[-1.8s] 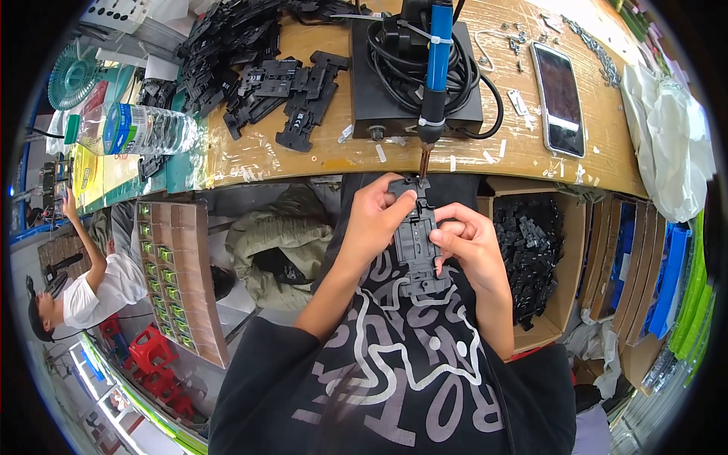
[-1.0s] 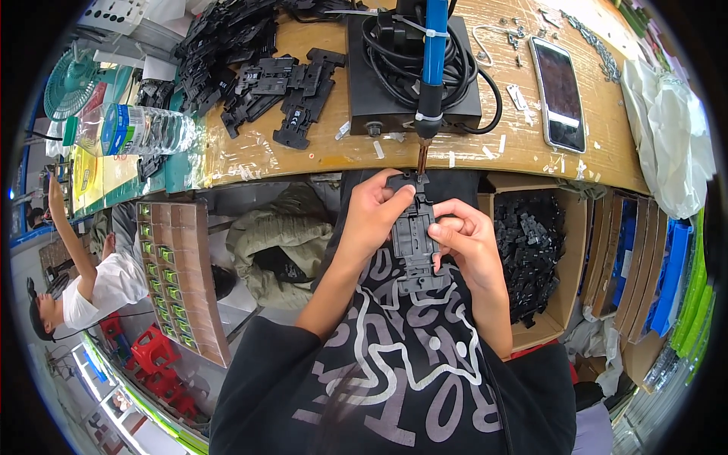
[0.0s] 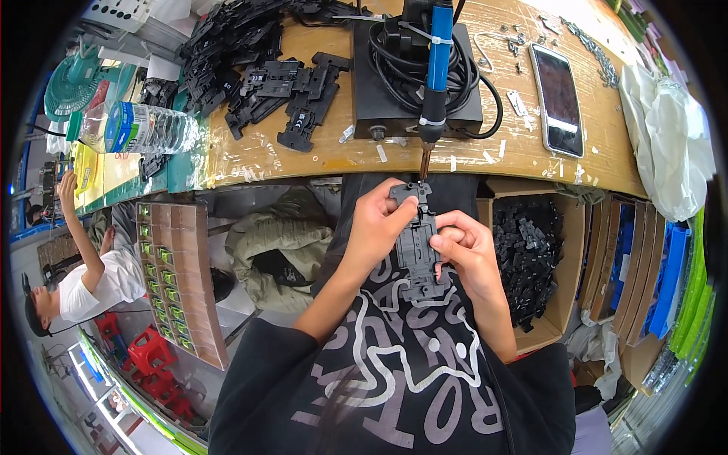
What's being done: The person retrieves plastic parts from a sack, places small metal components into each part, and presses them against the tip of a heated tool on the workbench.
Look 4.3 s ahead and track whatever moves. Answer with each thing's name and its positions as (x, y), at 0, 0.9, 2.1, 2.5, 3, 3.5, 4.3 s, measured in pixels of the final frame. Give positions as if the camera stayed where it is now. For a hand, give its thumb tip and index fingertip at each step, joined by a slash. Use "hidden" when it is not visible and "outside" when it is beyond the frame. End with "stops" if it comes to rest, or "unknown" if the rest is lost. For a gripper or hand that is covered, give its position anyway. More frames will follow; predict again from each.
black plastic toy car chassis: (417, 243) (531, 236) hidden hidden hidden hidden hidden
black plastic toy car chassis: (273, 78) (274, 84) (201, 90) (225, 128) (287, 122) (409, 177) (454, 221)
small silver metal component: hidden hidden hidden hidden hidden (518, 164) (517, 187)
left hand: (415, 200)/(414, 202) (268, 117)/(246, 91) (205, 106)/(207, 104) (208, 128)/(227, 116) (283, 149)/(282, 117) (395, 224)/(388, 186) (434, 247)/(446, 216)
right hand: (436, 239)/(432, 229) (526, 249)/(528, 249) (604, 84)/(603, 79) (611, 89)/(611, 88) (577, 137)/(579, 131) (517, 170)/(529, 154) (522, 194)/(525, 181)

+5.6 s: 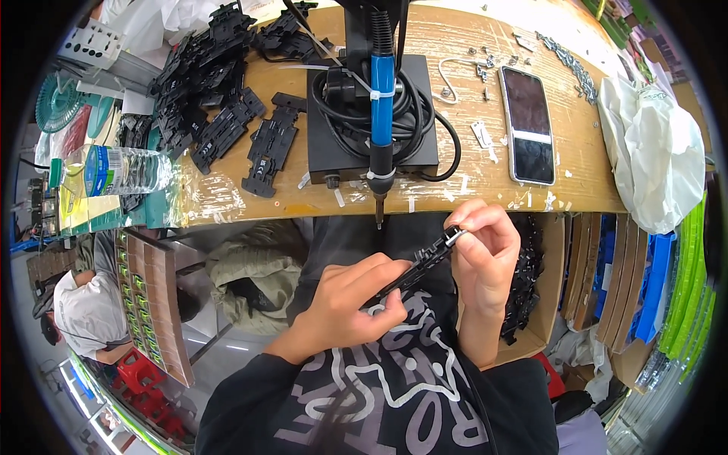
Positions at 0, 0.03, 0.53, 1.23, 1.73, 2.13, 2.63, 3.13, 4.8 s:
black plastic toy car chassis: (409, 273) (409, 274) (413, 275) (392, 308) (381, 284) (380, 284) (379, 279) (378, 278) (385, 284)
left hand: (391, 292)/(404, 268) (391, 292)/(404, 268) (388, 295)/(402, 273) (407, 279)/(425, 275) (378, 246)/(381, 235) (380, 249)/(380, 238) (380, 243)/(381, 231) (379, 244)/(379, 236) (383, 247)/(382, 239)
right hand: (455, 242)/(468, 228) (454, 242)/(467, 227) (456, 244)/(465, 233) (431, 288)/(430, 281) (401, 272)/(401, 250) (393, 288)/(393, 263) (391, 281)/(392, 260) (390, 281)/(393, 260) (391, 291)/(393, 271)

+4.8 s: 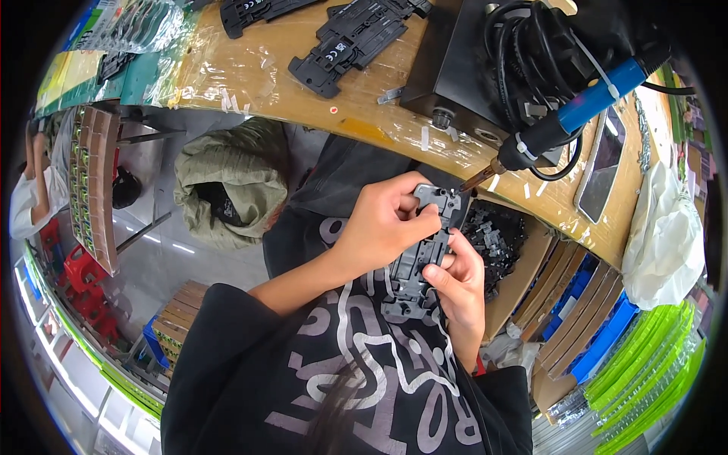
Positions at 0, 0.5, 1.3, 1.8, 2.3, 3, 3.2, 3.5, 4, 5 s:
black plastic toy car chassis: (421, 255) (422, 253) (423, 247) (424, 248) (428, 242) (423, 246) (419, 244) (463, 236) (495, 246) hidden
black plastic toy car chassis: (356, 39) (356, 39) (356, 39) (356, 39) (356, 39) (356, 39) (356, 39) (356, 39) (351, 24) (325, 28)
left hand: (435, 213)/(436, 202) (436, 212)/(435, 202) (436, 210)/(437, 197) (432, 210)/(442, 202) (437, 202)/(445, 196) (433, 211)/(440, 204) (424, 206)/(427, 199) (333, 140)/(343, 139) (358, 58)/(342, 10) (336, 50)/(311, 11)
right hand: (427, 266)/(431, 241) (429, 261)/(431, 244) (429, 257)/(432, 240) (428, 259)/(431, 240) (432, 253)/(434, 236) (430, 258)/(431, 239) (427, 255)/(428, 236) (472, 225)/(472, 216) (491, 252)/(486, 250) (631, 155)/(634, 159)

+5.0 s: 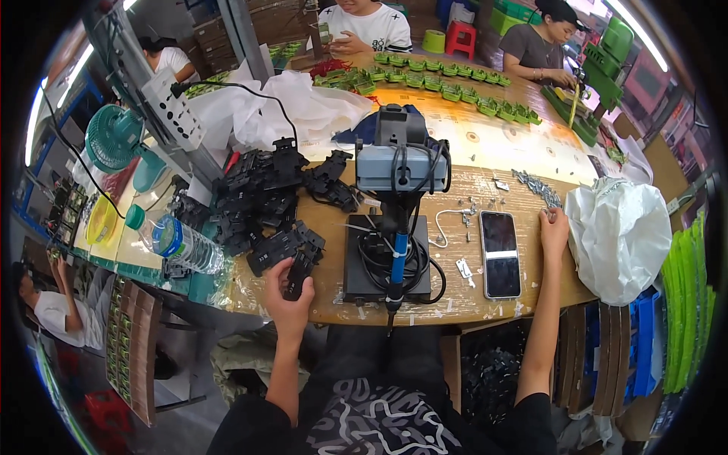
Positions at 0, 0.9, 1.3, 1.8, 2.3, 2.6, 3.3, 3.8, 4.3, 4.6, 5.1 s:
black plastic toy car chassis: (300, 268) (327, 315) (329, 325) (339, 350) (346, 362) (349, 368) (358, 396) (372, 408) (382, 379) stops
small silver metal component: hidden (526, 270) (415, 334) (402, 338) (403, 336) (404, 343) (415, 368) hidden hidden hidden hidden
left hand: (308, 281)/(291, 262) (339, 330)/(308, 301) (356, 332)/(344, 314) (357, 349)/(336, 344) (370, 361)/(343, 354) (374, 368)/(346, 361) (380, 389)/(361, 379) (393, 377)/(403, 377) (382, 353)/(383, 350) stops
right hand: (545, 214)/(550, 214) (526, 272)/(532, 263) (415, 340)/(433, 325) (405, 344)/(422, 330) (407, 342)/(424, 330) (407, 348)/(424, 334) (412, 367)/(417, 353) (408, 375)/(405, 369) (394, 377)/(391, 367) stops

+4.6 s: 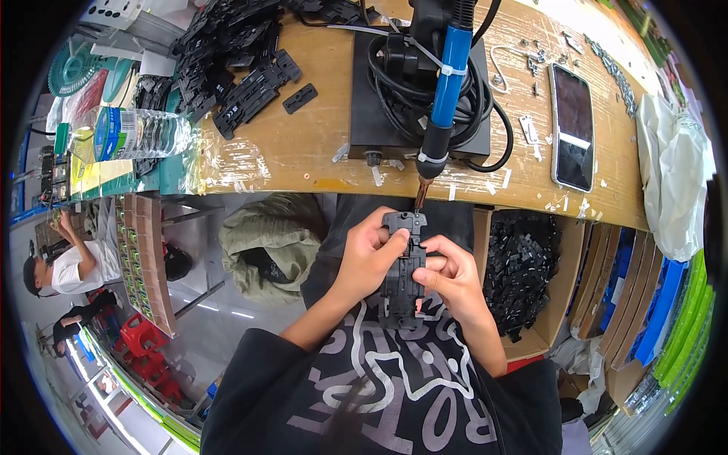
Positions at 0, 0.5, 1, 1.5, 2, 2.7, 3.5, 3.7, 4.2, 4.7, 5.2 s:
black plastic toy car chassis: (403, 270) (401, 268) (401, 266) (400, 263) (403, 263) (402, 262) (402, 267) (402, 270) (455, 247) (528, 257) hidden
left hand: (406, 233)/(407, 228) (404, 230)/(405, 226) (402, 228)/(403, 223) (402, 225)/(403, 218) (404, 223)/(405, 216) (402, 223)/(405, 214) (403, 228)/(404, 221) (406, 233)/(405, 229) (375, 220)/(363, 206) (266, 111)/(237, 81) (258, 114)/(227, 84)

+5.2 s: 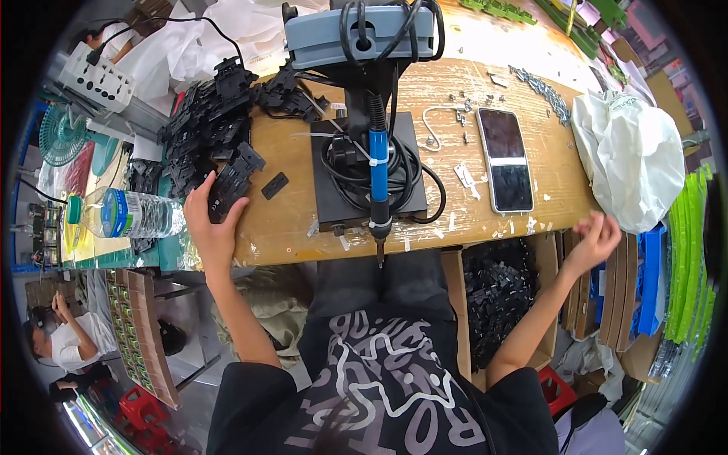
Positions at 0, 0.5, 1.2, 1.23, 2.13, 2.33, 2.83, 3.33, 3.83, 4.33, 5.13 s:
black plastic toy car chassis: (233, 182) (232, 185) (286, 248) (291, 250) (342, 279) (349, 289) (357, 299) (385, 313) (360, 341) (378, 312) (377, 309)
small silver metal component: hidden hidden hidden hidden (416, 279) (420, 277) (421, 272) (443, 290) hidden hidden hidden
left hand: (242, 199)/(215, 175) (242, 202)/(212, 177) (294, 253)/(286, 237) (303, 258)/(297, 238) (374, 289)/(342, 262) (380, 296)/(339, 279) (388, 306)/(346, 288) (395, 324)/(386, 292) (386, 308)/(401, 309) (376, 283)/(376, 272) (373, 281)/(373, 270)
right hand: (597, 214)/(603, 212) (552, 111)/(554, 111) (526, 180)/(531, 176) (518, 190)/(524, 184) (408, 285)/(429, 273) (409, 285)/(429, 273) (415, 279)/(433, 272) (434, 294)/(444, 279) (396, 324)/(397, 307) (387, 309)/(390, 290) (386, 308)/(389, 289)

